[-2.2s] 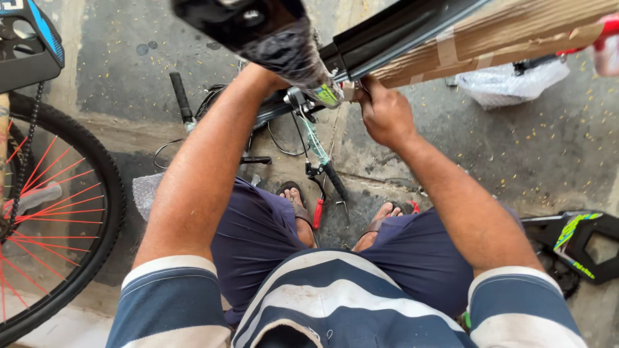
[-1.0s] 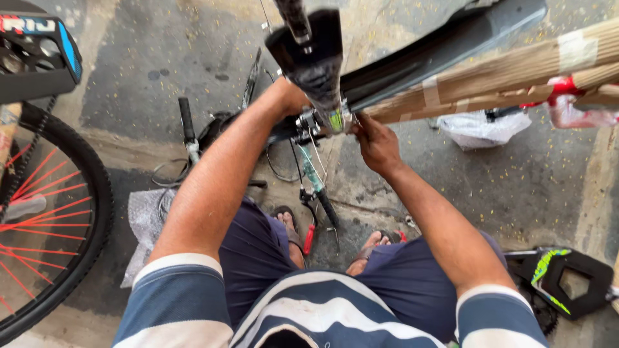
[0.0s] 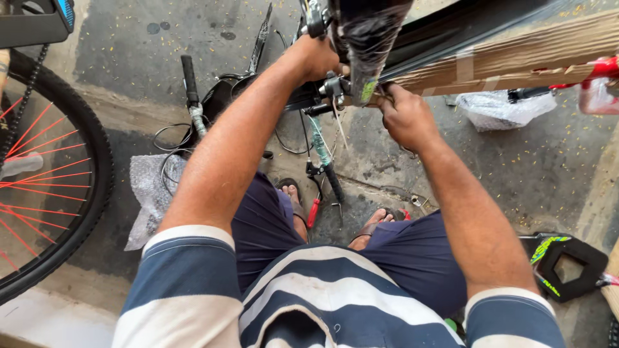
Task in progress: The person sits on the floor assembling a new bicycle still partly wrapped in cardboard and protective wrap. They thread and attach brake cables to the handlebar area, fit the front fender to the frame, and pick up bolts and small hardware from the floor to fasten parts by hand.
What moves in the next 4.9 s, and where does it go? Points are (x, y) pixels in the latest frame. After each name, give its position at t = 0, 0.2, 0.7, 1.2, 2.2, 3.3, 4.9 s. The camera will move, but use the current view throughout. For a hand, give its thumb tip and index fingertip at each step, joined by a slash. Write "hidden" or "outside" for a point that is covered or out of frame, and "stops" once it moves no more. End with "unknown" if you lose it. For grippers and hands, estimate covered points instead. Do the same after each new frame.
steel spanner: (389, 108) (378, 101) (388, 99) (375, 106) (383, 105) (382, 99) hidden
black plastic front fender: (416, 43) (416, 43) (407, 49) (392, 52) (390, 54) (412, 45) (439, 44)
plastic-wrapped black bicycle fork: (368, 43) (372, 44) (360, 47) (329, 40) (329, 45) (351, 42) (387, 55)
left hand: (346, 74)/(333, 61) (349, 73)/(333, 64) (344, 72)/(329, 63) (334, 62)/(336, 53) (334, 71)/(338, 61) (344, 79)/(341, 60) (349, 77)/(339, 66)

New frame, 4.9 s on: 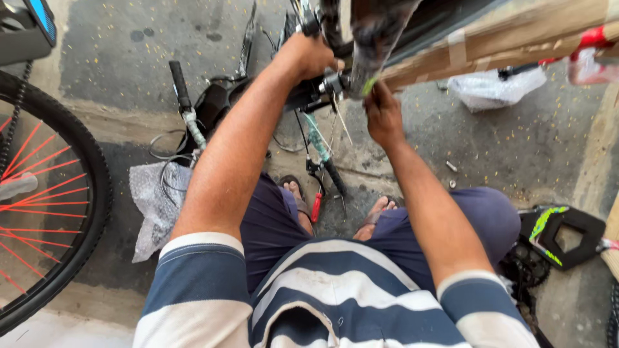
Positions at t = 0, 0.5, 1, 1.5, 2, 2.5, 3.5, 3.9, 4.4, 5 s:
steel spanner: hidden hidden hidden (390, 99) (376, 100) (376, 102) (377, 105) (385, 97) (379, 94) (372, 94)
black plastic front fender: (426, 29) (407, 36) (388, 43) (369, 50) (428, 30) (438, 25) (433, 26) (426, 24) (424, 24) (411, 35)
plastic-wrapped black bicycle fork: (375, 43) (382, 45) (389, 46) (397, 47) (382, 53) (380, 59) (370, 56) (372, 48) (363, 54) (352, 57)
right hand: (369, 93)/(368, 75) (382, 107)/(380, 112) (382, 107)/(381, 91) (389, 105)/(388, 83) (374, 101)/(377, 80) (373, 98)/(370, 90) (374, 108)/(378, 81) (381, 108)/(381, 90) (379, 99)/(380, 79) (368, 99)/(373, 77)

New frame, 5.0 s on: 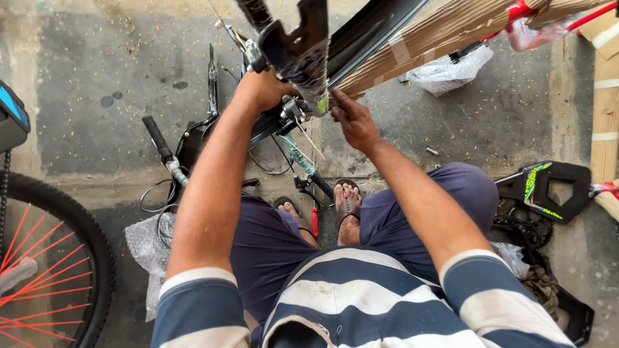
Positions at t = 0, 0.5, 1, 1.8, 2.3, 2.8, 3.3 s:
black plastic front fender: (358, 43) (349, 46) (362, 41) (309, 81) (311, 82) (321, 73) (279, 101)
plastic-wrapped black bicycle fork: (309, 75) (299, 72) (316, 71) (333, 79) (342, 82) (345, 80) (314, 94)
left hand: (300, 92)/(286, 75) (293, 93)/(285, 80) (302, 91)/(285, 82) (307, 88)/(292, 78) (309, 86)/(294, 78) (312, 85)/(293, 81) (266, 96)/(251, 90)
right hand: (335, 110)/(334, 89) (338, 112)/(334, 89) (345, 106)/(342, 102) (335, 105)/(330, 102) (340, 105)/(334, 102) (354, 112)/(354, 112) (354, 134)/(355, 131)

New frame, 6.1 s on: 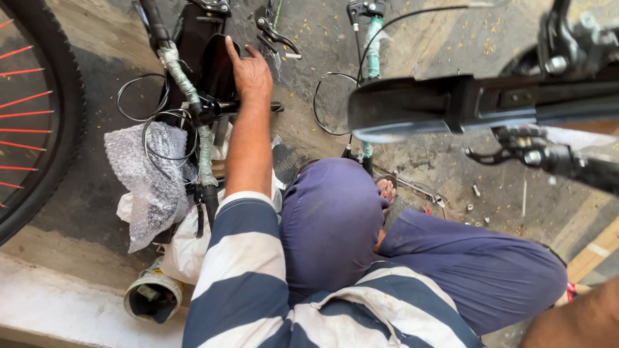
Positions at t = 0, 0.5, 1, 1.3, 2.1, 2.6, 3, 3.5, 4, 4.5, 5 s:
black brake cable with metal end: (334, 103) (334, 103) (309, 80) (306, 55) (349, 90) (375, 112) (356, 120) (377, 130) (396, 155) (395, 143) (379, 136)
left hand: (255, 60)/(244, 39) (320, 84)/(317, 69) (290, 55)/(288, 37) (293, 18)/(291, 10) (375, 66)/(384, 61) (201, 119)/(203, 107) (352, 125)/(338, 106) (372, 157)/(376, 153) (375, 147)/(370, 139) (374, 154)/(374, 140) (352, 145)/(358, 141)

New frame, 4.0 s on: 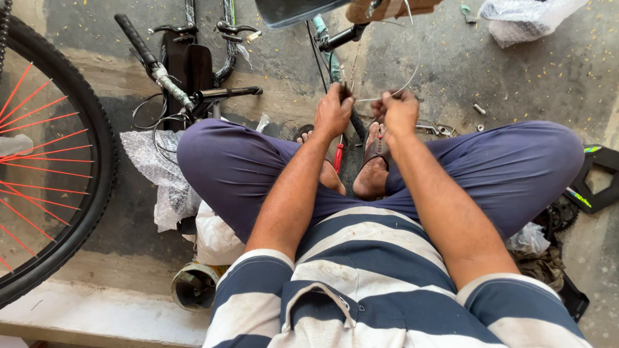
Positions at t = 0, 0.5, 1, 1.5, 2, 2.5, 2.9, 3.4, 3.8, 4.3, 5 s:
black brake cable with metal end: (372, 95) (362, 79) (346, 79) (351, 88) (369, 98) (391, 85) (407, 87) (406, 100) (400, 125) (449, 110) (477, 45)
left hand: (352, 96)/(347, 93) (350, 99)/(347, 88) (331, 102)/(335, 97) (352, 128)/(350, 127) (351, 105)/(357, 83) (379, 126)/(383, 100) (377, 113)/(375, 80) (353, 120)/(373, 104) (378, 123)/(380, 108) (377, 113)/(376, 95) (388, 69)/(390, 65)
right hand: (385, 92)/(386, 92) (372, 71)/(375, 72) (363, 87)/(372, 76) (370, 85)/(368, 78) (372, 98)/(366, 98) (409, 68)/(406, 63) (415, 103)/(412, 103) (410, 117)/(409, 114) (473, 103)/(448, 115) (545, 86)/(528, 81) (558, 18)/(552, 20)

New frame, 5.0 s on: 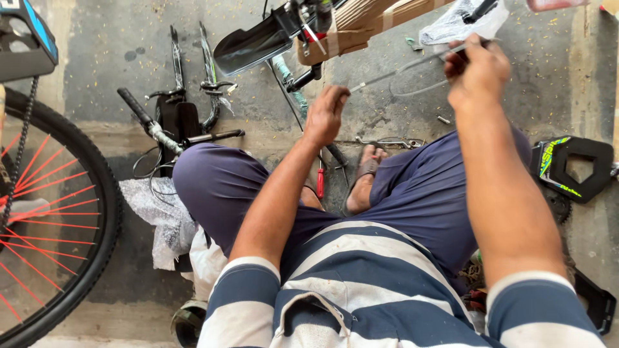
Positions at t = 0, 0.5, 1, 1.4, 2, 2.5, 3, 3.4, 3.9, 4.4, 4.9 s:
black brake cable with metal end: (411, 66) (399, 49) (412, 34) (411, 34) (395, 46) (393, 42) (428, 45) (420, 60) (424, 49) (425, 47) (431, 48)
left hand: (344, 98)/(346, 94) (361, 74)/(363, 69) (352, 65)/(371, 29) (344, 75)/(359, 40) (351, 68)/(357, 40) (364, 52)/(361, 37) (347, 76)/(361, 48) (356, 62)/(362, 49) (352, 67)/(357, 46) (352, 70)/(356, 52) (332, 69)/(328, 67)
right hand: (475, 34)/(471, 37) (408, 51)/(412, 41) (382, 33)/(379, 26) (373, 40)/(371, 33) (373, 56)/(383, 54) (372, 42)/(377, 36) (385, 21)/(385, 19) (392, 24)/(391, 37) (387, 24)/(385, 25) (388, 25)/(381, 24) (400, 29)/(397, 31)

